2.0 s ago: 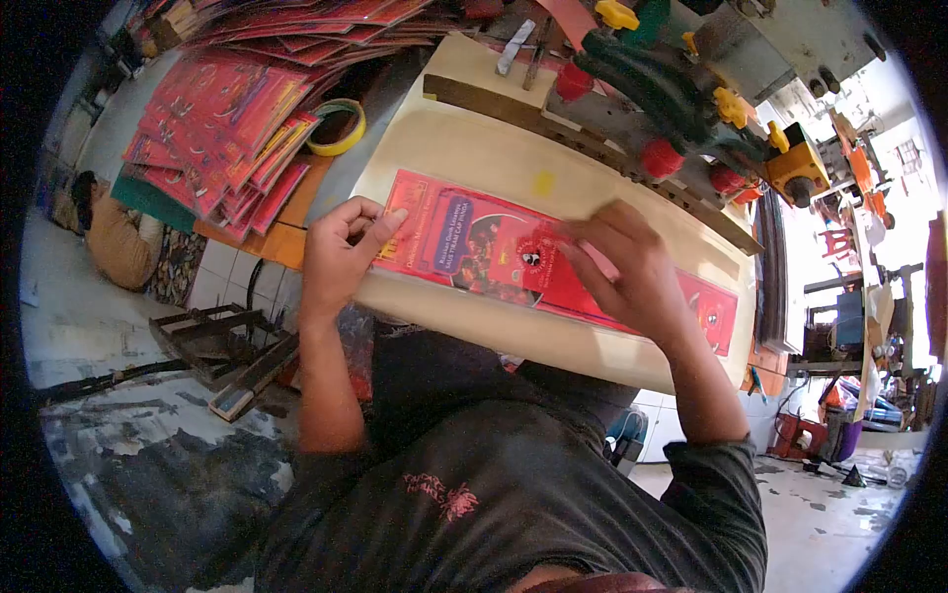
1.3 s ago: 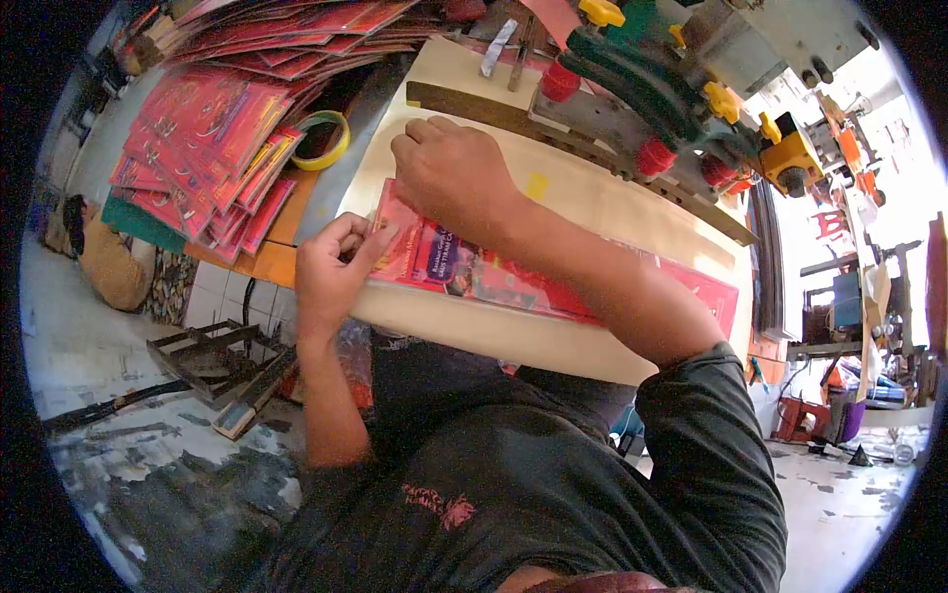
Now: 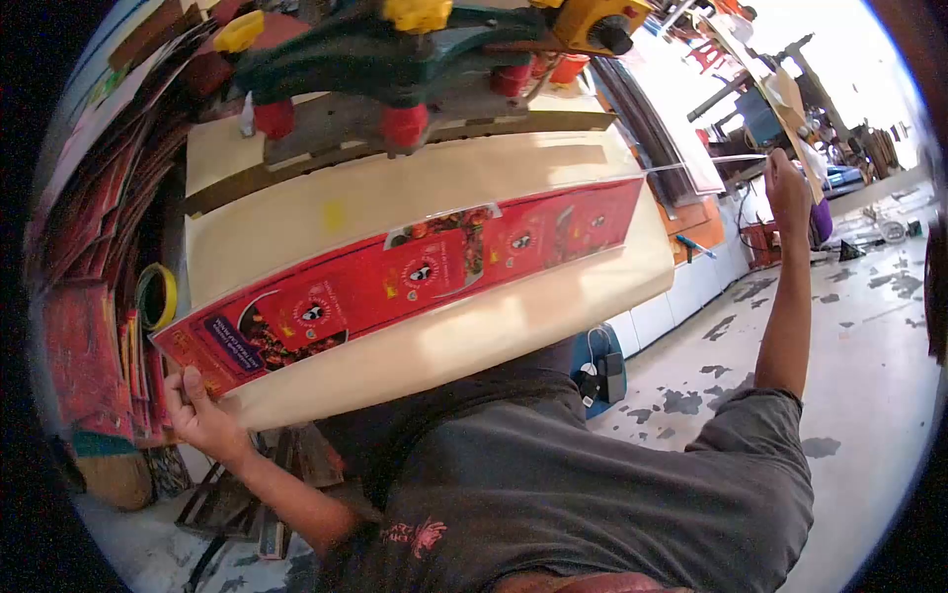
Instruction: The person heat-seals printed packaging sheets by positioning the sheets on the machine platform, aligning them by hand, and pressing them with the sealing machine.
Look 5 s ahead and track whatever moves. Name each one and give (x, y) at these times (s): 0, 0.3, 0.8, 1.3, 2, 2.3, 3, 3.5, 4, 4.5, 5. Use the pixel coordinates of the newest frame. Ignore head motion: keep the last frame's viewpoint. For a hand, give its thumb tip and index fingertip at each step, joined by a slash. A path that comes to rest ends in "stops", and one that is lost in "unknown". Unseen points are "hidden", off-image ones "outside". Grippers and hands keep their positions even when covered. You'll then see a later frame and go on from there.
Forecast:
thin clear plastic trim strip: (705, 162) (677, 172) (599, 176) (632, 171) (614, 170) (627, 166) (612, 191) (657, 187) (754, 188) hidden hidden
left hand: (185, 366)/(193, 374) (183, 368)/(187, 370) (184, 376)/(188, 376) (181, 379)/(186, 379) (182, 381)/(186, 380) (180, 381)/(185, 381) (180, 386)/(186, 384) (178, 382)/(186, 383) (174, 380)/(185, 380) (177, 381)/(187, 381) (170, 394)/(175, 388)
right hand: (768, 157)/(774, 162) (712, 155)/(713, 135) (606, 189)/(603, 173) (645, 176)/(648, 166) (622, 198)/(625, 177) (629, 193)/(638, 178) (623, 203)/(632, 189) (673, 182)/(667, 176) (763, 153)/(758, 144) (667, 225)/(654, 200) (634, 210)/(631, 212)

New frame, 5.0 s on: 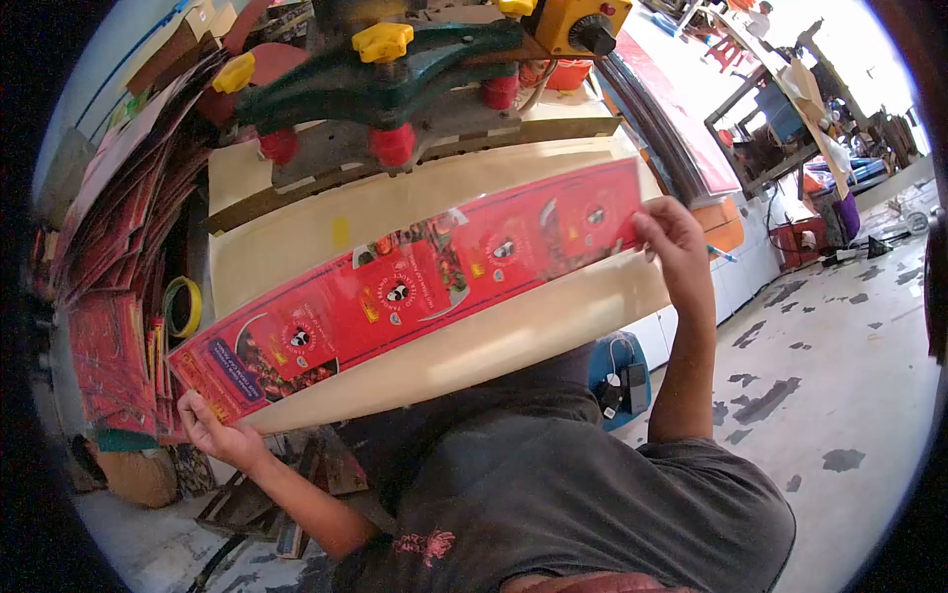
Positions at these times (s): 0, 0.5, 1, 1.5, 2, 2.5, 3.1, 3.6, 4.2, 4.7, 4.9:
long red printed packaging sheet: (412, 283) (470, 289) (560, 232) (619, 120) (736, 128) (376, 201) (395, 322) (451, 301) (469, 323) (462, 319) (459, 319)
left hand: (191, 396)/(196, 392) (272, 455)/(267, 419) (397, 433)/(397, 417) (338, 404)/(350, 381) (303, 397)/(318, 386) (267, 400)/(263, 375) (241, 387)/(215, 356) (217, 371)/(229, 363) (182, 366)/(192, 359) (182, 355)/(194, 343) (183, 353)/(188, 350)
right hand: (638, 217)/(636, 219) (640, 209)/(615, 187) (591, 263)/(578, 213) (637, 223)/(631, 155) (697, 236)/(679, 163) (593, 277)/(576, 233) (577, 267)/(557, 235) (689, 219)/(687, 194) (697, 201)/(667, 190) (681, 195)/(656, 198) (675, 198)/(652, 201)

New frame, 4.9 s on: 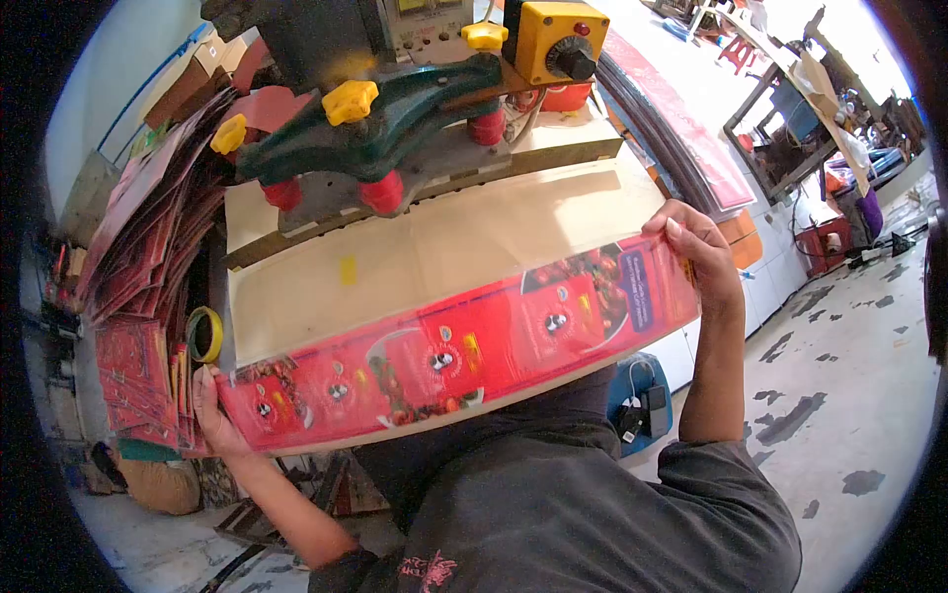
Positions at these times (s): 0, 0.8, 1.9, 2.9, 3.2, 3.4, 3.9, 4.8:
long red printed packaging sheet: (452, 356) (436, 290) (422, 245) (396, 255) (428, 245) (428, 242) (428, 242) (403, 254)
left hand: (204, 376)/(208, 374) (234, 359)/(232, 353) (250, 295)/(245, 288) (249, 296)/(247, 289) (253, 295)/(247, 286) (251, 295)/(247, 289) (251, 295)/(250, 290) (249, 316)/(248, 309)
right hand: (674, 222)/(651, 226) (639, 246)/(636, 247) (612, 198)/(601, 182) (609, 193)/(602, 180) (613, 199)/(606, 183) (610, 197)/(603, 184) (612, 197)/(604, 183) (616, 211)/(609, 199)

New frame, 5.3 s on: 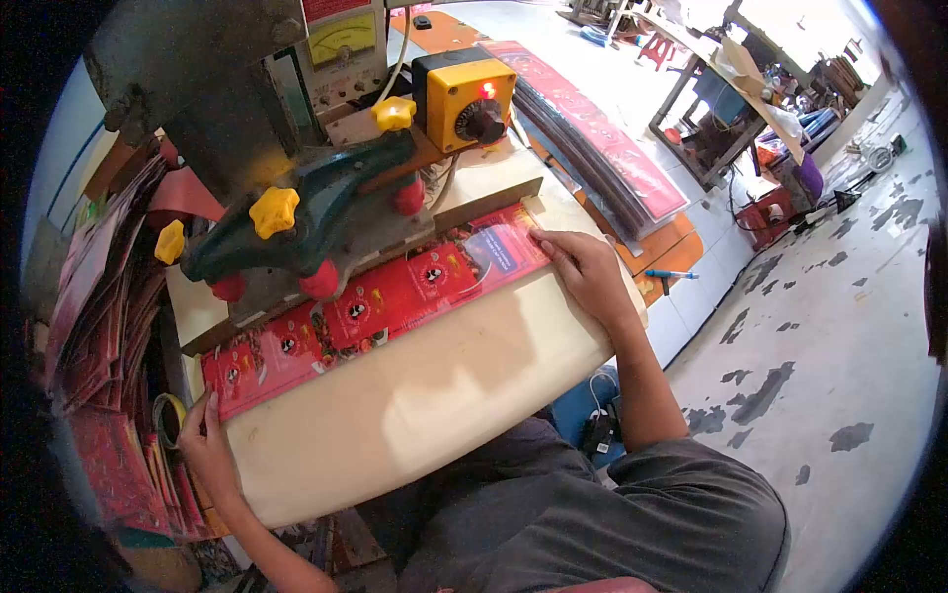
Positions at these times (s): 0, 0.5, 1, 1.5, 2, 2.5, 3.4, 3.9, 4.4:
left hand: (210, 400)/(208, 391) (212, 402)/(209, 395) (212, 400)/(209, 391) (210, 404)/(208, 394) (211, 407)/(209, 397) (211, 404)/(210, 393) (210, 389)/(207, 379) (209, 392)/(200, 377) (209, 381)/(201, 367)
right hand: (550, 248)/(541, 234) (547, 248)/(538, 235) (548, 249)/(539, 233) (548, 245)/(541, 233) (548, 246)/(542, 234) (550, 246)/(541, 233) (549, 243)/(541, 229) (550, 243)/(545, 216) (530, 227)/(525, 203)

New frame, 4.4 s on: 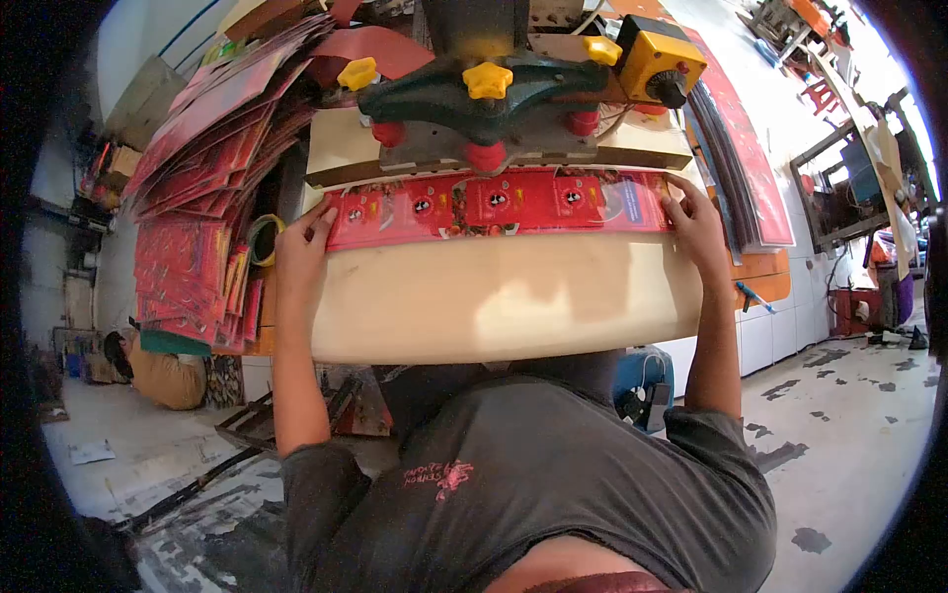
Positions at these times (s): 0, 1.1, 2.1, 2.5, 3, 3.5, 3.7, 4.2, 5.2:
long red printed packaging sheet: (495, 203) (486, 203) (487, 203) (486, 200) (493, 212) (490, 214) (491, 211) (491, 229) (475, 278)
left hand: (332, 213)/(324, 200) (325, 215)/(316, 201) (329, 211)/(318, 204) (327, 212)/(317, 203) (328, 221)/(321, 210) (328, 224)/(324, 220) (329, 223)/(323, 216) (321, 237)/(310, 223) (328, 264)/(313, 255)
right hand: (664, 196)/(667, 176) (677, 188)/(680, 165) (677, 187)/(679, 163) (680, 186)/(680, 164) (692, 202)/(682, 179) (692, 201)/(679, 182) (692, 197)/(677, 179) (681, 203)/(676, 186) (356, 241)/(348, 225)

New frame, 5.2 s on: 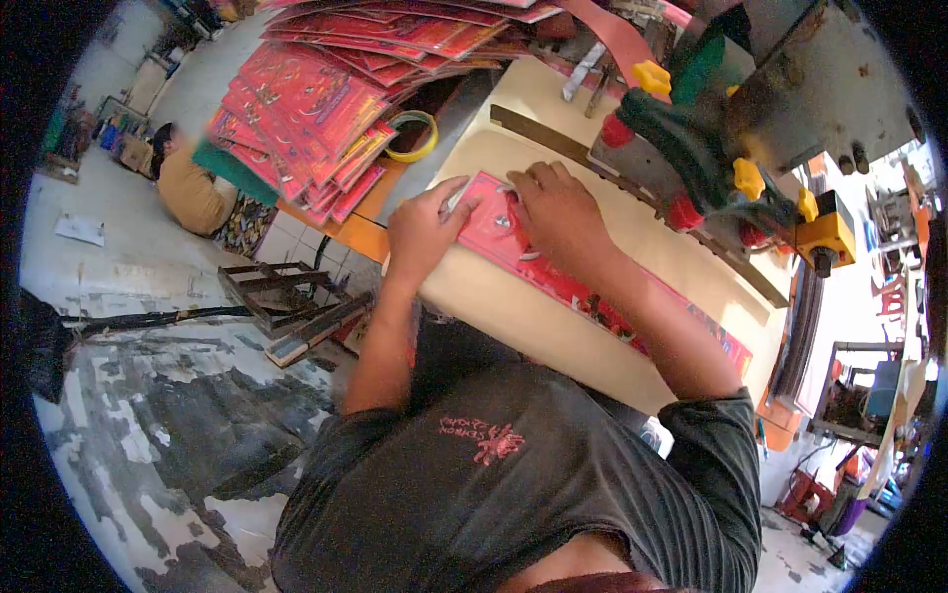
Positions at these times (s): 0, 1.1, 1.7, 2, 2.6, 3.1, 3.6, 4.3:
long red printed packaging sheet: (604, 301) (620, 277) (629, 286) stops
left hand: (476, 202)/(461, 182) (473, 204)/(460, 179) (481, 204)/(468, 180) (479, 198)/(468, 176) (481, 183)/(464, 178) (484, 180)/(473, 181) (484, 181)/(474, 185) (476, 179)/(470, 183)
right hand: (522, 201)/(521, 181) (491, 171)/(503, 166) (488, 176)/(498, 174) (487, 181)/(495, 179) (491, 179)/(496, 177) (480, 185)/(486, 180) (488, 164)/(490, 172) (484, 192)/(489, 178)

